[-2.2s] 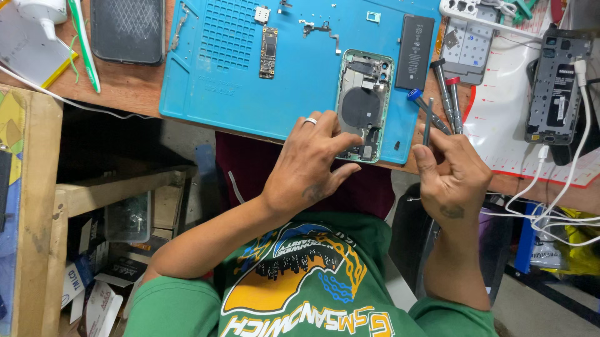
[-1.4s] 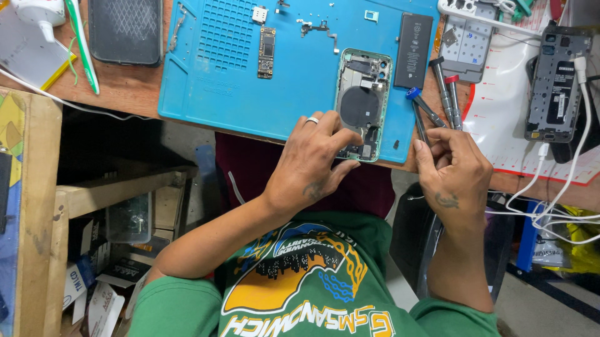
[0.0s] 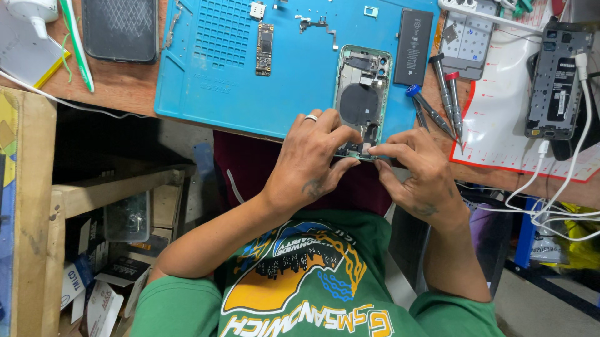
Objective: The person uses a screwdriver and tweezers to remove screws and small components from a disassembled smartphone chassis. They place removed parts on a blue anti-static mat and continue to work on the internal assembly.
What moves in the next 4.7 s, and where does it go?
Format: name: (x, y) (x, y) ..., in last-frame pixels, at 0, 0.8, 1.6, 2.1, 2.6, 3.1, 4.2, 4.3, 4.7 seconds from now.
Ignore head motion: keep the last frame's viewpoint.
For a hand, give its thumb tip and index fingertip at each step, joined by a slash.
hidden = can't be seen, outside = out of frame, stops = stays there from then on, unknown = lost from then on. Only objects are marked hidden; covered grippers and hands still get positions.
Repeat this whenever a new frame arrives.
right hand: (378, 163)/(374, 149) (378, 165)/(379, 147) (389, 166)/(375, 151) (388, 158)/(387, 149) (386, 164)/(377, 152) (391, 162)/(384, 152) (390, 169)/(377, 153) stops

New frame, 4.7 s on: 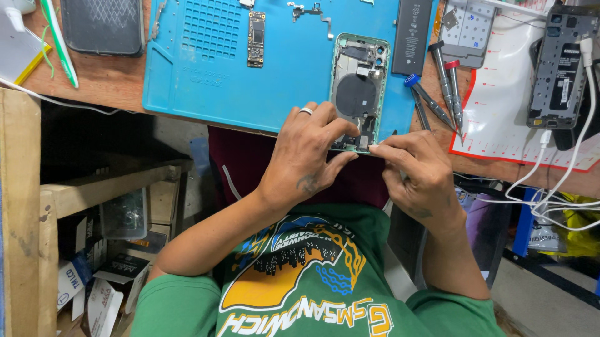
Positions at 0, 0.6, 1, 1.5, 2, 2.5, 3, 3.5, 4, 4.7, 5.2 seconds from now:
blue-capped screwdriver: (430, 102) (430, 102) (430, 102) (430, 102) (430, 102) (432, 103) (445, 101) (452, 135) (426, 144) (447, 138) (447, 137)
left hand: (354, 158)/(353, 133) (353, 157)/(353, 134) (353, 156)/(354, 133) (354, 158)/(353, 135) (353, 157)/(353, 135) (354, 157)/(354, 135) (353, 157)/(352, 134) (351, 159)/(353, 133) (351, 157)/(354, 134) (349, 162)/(348, 123) (327, 150)/(339, 128)
right hand: (388, 161)/(376, 146) (390, 159)/(381, 147) (388, 163)/(376, 148) (391, 158)/(383, 148) (428, 129)/(434, 123) (437, 114)/(441, 104) (445, 109)/(452, 106) (428, 139)/(500, 117) (401, 148)/(479, 130) (423, 144)/(512, 127) (421, 141)/(510, 125)

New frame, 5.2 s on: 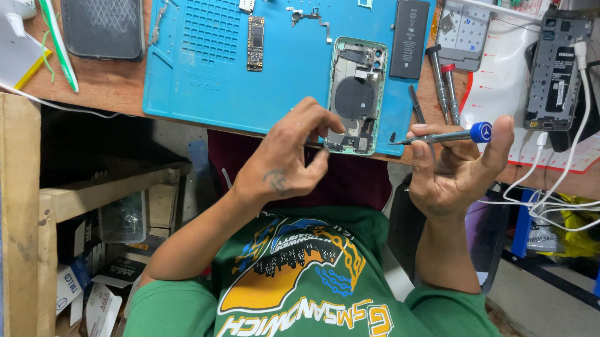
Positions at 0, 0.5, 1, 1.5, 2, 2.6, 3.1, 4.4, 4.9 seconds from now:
blue-capped screwdriver: (442, 138) (440, 134) (422, 123) (443, 107) (432, 108) (430, 113) stops
black-capped screwdriver: (440, 81) (440, 81) (440, 81) (440, 81) (440, 81) (441, 81) (467, 107) (378, 154) (360, 159)
left hand: (324, 152)/(336, 130) (337, 161)/(337, 133) (351, 165)/(350, 132) (349, 160)/(349, 135) (350, 160)/(349, 135) (350, 159)/(348, 134) (348, 162)/(347, 134) (346, 159)/(349, 134) (345, 158)/(347, 134)
right hand: (418, 142)/(504, 125) (415, 143)/(493, 117) (412, 131)/(442, 90) (431, 115)/(449, 94) (428, 115)/(440, 109) (437, 96)/(448, 92) (440, 116)/(489, 103) (370, 152)/(426, 127) (359, 157)/(404, 141)

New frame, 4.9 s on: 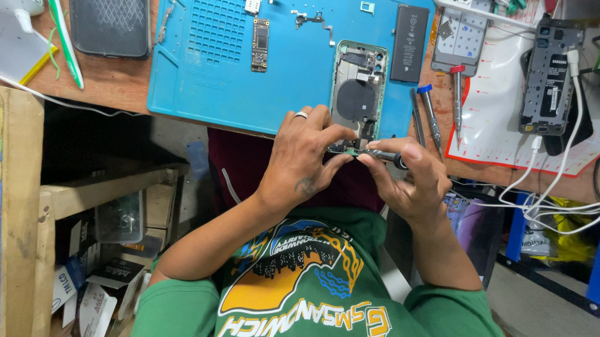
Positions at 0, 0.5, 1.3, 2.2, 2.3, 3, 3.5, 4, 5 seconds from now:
black-capped screwdriver: (380, 155) (381, 154) (380, 156) (378, 161) (374, 161) (383, 159) (385, 155) (387, 158) (409, 155)
right hand: (363, 159)/(409, 143) (365, 159)/(408, 139) (367, 160)/(402, 138) (367, 162)/(404, 150) (369, 162)/(398, 148) (373, 161)/(412, 147) (387, 158)/(406, 137) (374, 166)/(417, 144) (404, 157)/(460, 137)

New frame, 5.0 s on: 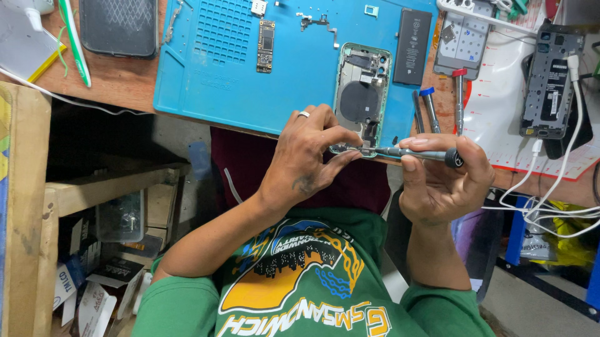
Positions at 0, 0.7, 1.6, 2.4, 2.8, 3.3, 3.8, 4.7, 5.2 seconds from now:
black-capped screwdriver: (412, 154) (415, 162) (458, 158) (469, 111) (455, 113) stops
red-capped screwdriver: (459, 104) (459, 104) (459, 104) (459, 104) (459, 104) (459, 104) (459, 104) (425, 150) (397, 149)
left hand: (358, 156)/(356, 142) (219, 90)/(209, 88) (166, 77)/(167, 66) (360, 167)/(354, 139) (356, 164)/(351, 138) stops
right hand: (407, 157)/(463, 138) (427, 154)/(488, 141) (461, 151)/(527, 139) (446, 112)/(462, 90) (438, 113)/(448, 106) (446, 119)/(452, 113) (449, 113)/(460, 96) (392, 150)/(464, 118) (374, 150)/(422, 121)

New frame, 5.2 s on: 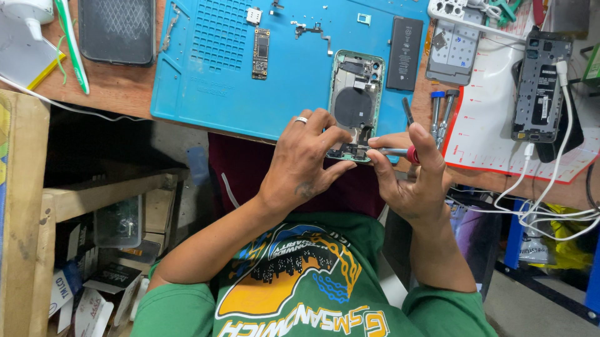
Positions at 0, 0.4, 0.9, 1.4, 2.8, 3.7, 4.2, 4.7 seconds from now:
red-capped screwdriver: (390, 151) (382, 146) (381, 149) (382, 153) (383, 151) (419, 158) (420, 162) (447, 160)
left hand: (353, 167)/(346, 138) (353, 166)/(347, 138) (352, 164)/(345, 138) (352, 164)/(346, 138) (358, 167)/(348, 136) (276, 118)/(269, 111) (170, 92)/(162, 84) (158, 84)/(158, 75)
right hand: (371, 152)/(417, 123) (366, 151)/(408, 119) (373, 156)/(396, 131) (364, 165)/(394, 141) (380, 155)/(416, 136) (416, 156)/(477, 142) (423, 157)/(485, 144) (447, 156)/(516, 149)

